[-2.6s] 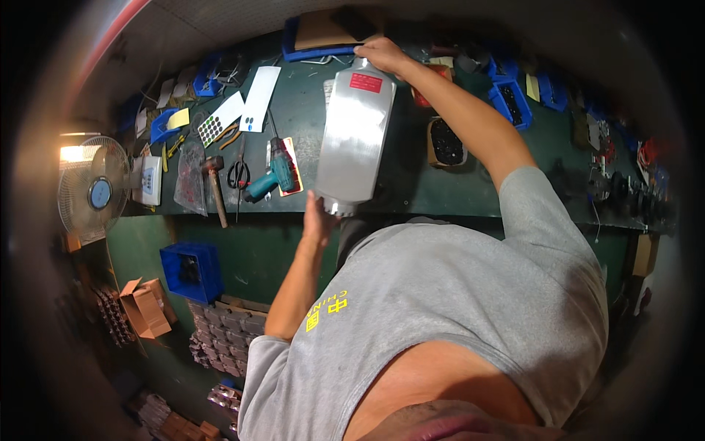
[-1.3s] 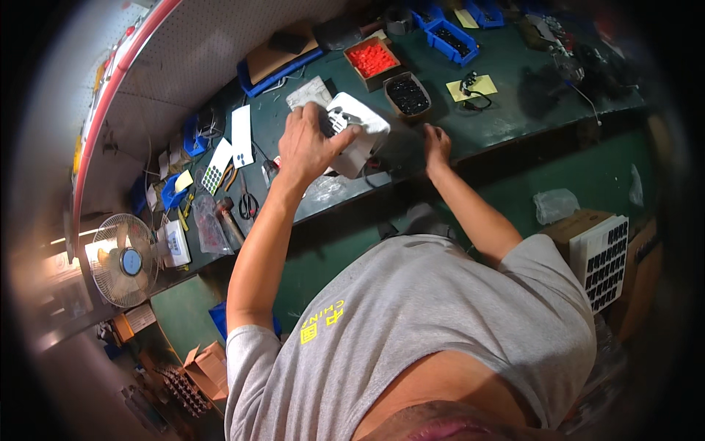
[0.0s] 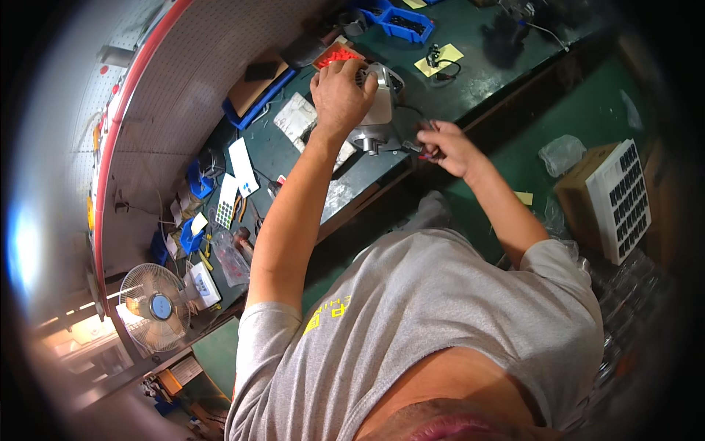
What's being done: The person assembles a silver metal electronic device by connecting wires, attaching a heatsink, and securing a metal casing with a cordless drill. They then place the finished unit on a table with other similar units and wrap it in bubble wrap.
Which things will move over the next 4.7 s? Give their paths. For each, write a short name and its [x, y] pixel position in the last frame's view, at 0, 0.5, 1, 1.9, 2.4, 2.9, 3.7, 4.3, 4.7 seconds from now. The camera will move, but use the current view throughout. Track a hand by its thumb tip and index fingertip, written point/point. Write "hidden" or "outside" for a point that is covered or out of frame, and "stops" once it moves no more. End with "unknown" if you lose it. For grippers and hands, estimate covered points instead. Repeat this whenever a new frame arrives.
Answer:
silver metal device with red label and cable: [372, 107] [374, 109] [374, 112] [361, 123] [364, 138] [358, 160] [349, 338] [365, 409] [401, 437]
left hand: [371, 77]/[361, 66] [369, 76]/[357, 66] [369, 77]/[355, 66] [349, 107]/[327, 89] [336, 137]/[316, 132] [315, 186]/[306, 182] [349, 403]/[345, 399] outside outside
right hand: [421, 133]/[417, 130] [426, 150]/[410, 143] [374, 162]/[369, 165] [402, 158]/[402, 154] [394, 114]/[382, 121] [369, 125]/[367, 139] [313, 277]/[325, 280] [323, 371]/[333, 373] [357, 419]/[366, 414]

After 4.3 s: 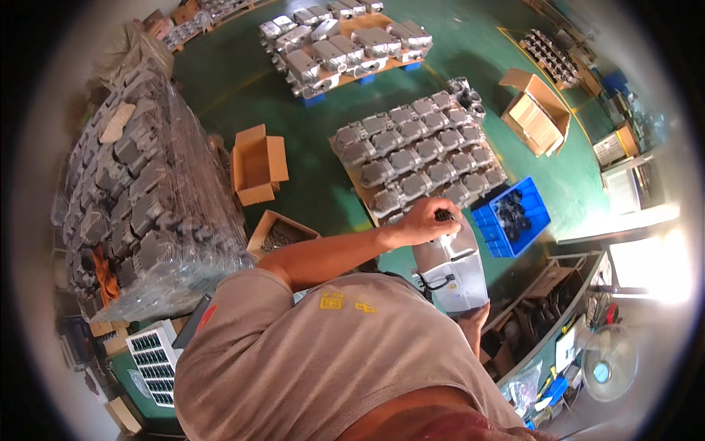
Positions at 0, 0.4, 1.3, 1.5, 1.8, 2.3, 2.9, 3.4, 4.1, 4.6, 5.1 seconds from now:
silver metal device with red label and cable: [451, 265] [400, 167] [341, 68] [341, 53] [349, 43] [377, 29] [417, 34] [410, 3] outside outside outside
left hand: [457, 229]/[458, 223] [369, 116]/[371, 115] [318, 32]/[320, 35] [320, 22]/[322, 24] [333, 15]/[334, 18] [367, 5]/[367, 9] [394, 17]/[395, 21] [387, 15]/[389, 18] outside outside outside
right hand: [487, 298]/[476, 287] [460, 191]/[447, 192] [394, 96]/[388, 102] [387, 81]/[382, 85] [391, 70]/[386, 74] [412, 57]/[407, 59] [453, 55]/[453, 56] outside outside [399, 11]/[396, 16] [393, 13]/[386, 15]

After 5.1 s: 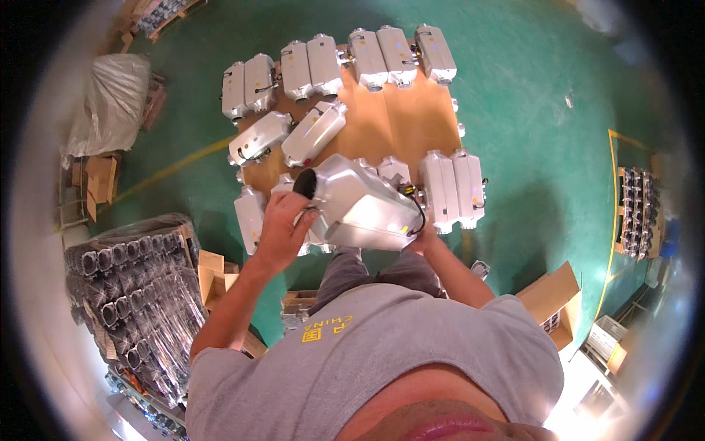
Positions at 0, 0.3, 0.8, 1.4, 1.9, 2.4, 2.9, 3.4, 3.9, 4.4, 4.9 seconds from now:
silver metal device with red label and cable: [361, 207] [370, 190] [381, 133] [375, 127] [372, 125] [372, 125] [372, 125] [372, 125] hidden hidden hidden
left hand: [318, 214]/[311, 208] [314, 196]/[315, 202] [338, 150]/[340, 154] [341, 154]/[344, 161] [334, 159]/[336, 163] [309, 289]/[309, 292] [328, 334]/[330, 334] [343, 345]/[345, 345] [289, 356]/[289, 353] [280, 363]/[286, 360] [282, 363]/[287, 360]
right hand: [413, 204]/[395, 203] [429, 169]/[418, 174] [421, 105]/[420, 118] [401, 96]/[400, 104] [414, 140]/[417, 137] [456, 279]/[462, 283] [396, 216]/[396, 217] [358, 218]/[362, 219] [255, 241]/[259, 240] [199, 271]/[201, 271] [216, 286]/[219, 283]

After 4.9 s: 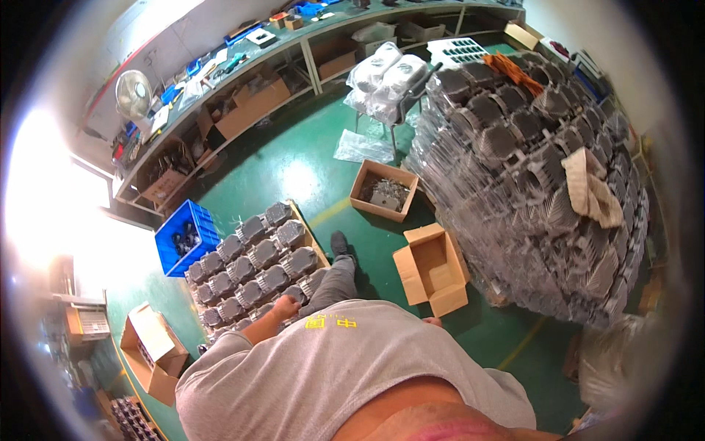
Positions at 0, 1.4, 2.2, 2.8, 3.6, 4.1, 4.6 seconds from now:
silver metal casing with oval opening: [373, 66] [368, 60] [365, 55] [320, 10] [289, 17] [290, 19] [277, 30]
bubble wrap bag: [373, 66] [371, 69] [375, 78] [331, 30] [293, 37] [294, 40] [369, 38]
left hand: [301, 304]/[298, 306] [244, 136]/[243, 140] [266, 61]/[266, 64] [316, 14]/[314, 17] [262, 27]/[266, 30] [259, 26]/[264, 30] [245, 33]/[249, 37]
right hand: [421, 321]/[420, 321] [378, 73]/[388, 76] [383, 70]/[391, 71] [347, 24]/[347, 20] [329, 17]/[328, 20] [327, 15]/[328, 17] [396, 11]/[404, 11]

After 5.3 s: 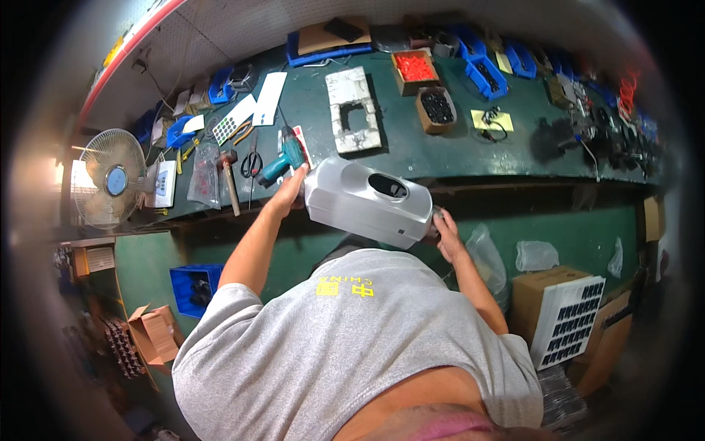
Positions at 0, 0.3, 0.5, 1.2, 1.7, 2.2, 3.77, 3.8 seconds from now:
silver metal casing with oval opening: [368, 202] [351, 147] [355, 111] [353, 101] stops
left hand: [305, 163]/[310, 176] [305, 93]/[309, 109] [308, 63]/[314, 74] [273, 125]/[256, 126] [272, 124]/[260, 128] [275, 128]/[275, 130] [353, 325]/[355, 324] [353, 325]/[355, 323]
right hand: [438, 214]/[433, 207] [413, 184]/[399, 185] [400, 163]/[381, 166] [402, 156]/[385, 169] [413, 168]/[402, 180] [425, 142]/[420, 150] [267, 220]/[271, 222] [269, 220]/[273, 222]

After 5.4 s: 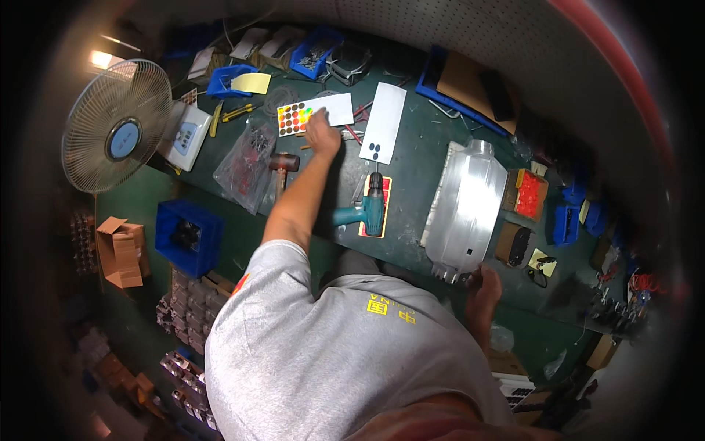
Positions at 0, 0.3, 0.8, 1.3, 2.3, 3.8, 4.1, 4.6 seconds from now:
sheet of round holographic stickers: [315, 115] [316, 115] [320, 116] [355, 129] [420, 185] [457, 245] [464, 244] [471, 258]
left hand: [330, 125]/[324, 113] [309, 128]/[306, 98] [304, 124]/[303, 100] [347, 137]/[351, 131] [416, 198]/[417, 194] [467, 241]/[468, 231] [475, 240]/[474, 228] [480, 229]/[478, 241]
right hand: [486, 265]/[481, 264] [483, 267]/[479, 267] [476, 250]/[472, 250] [422, 183]/[425, 167] [428, 201]/[433, 183] [480, 232]/[470, 226] [485, 228]/[477, 225] [492, 236]/[495, 232]

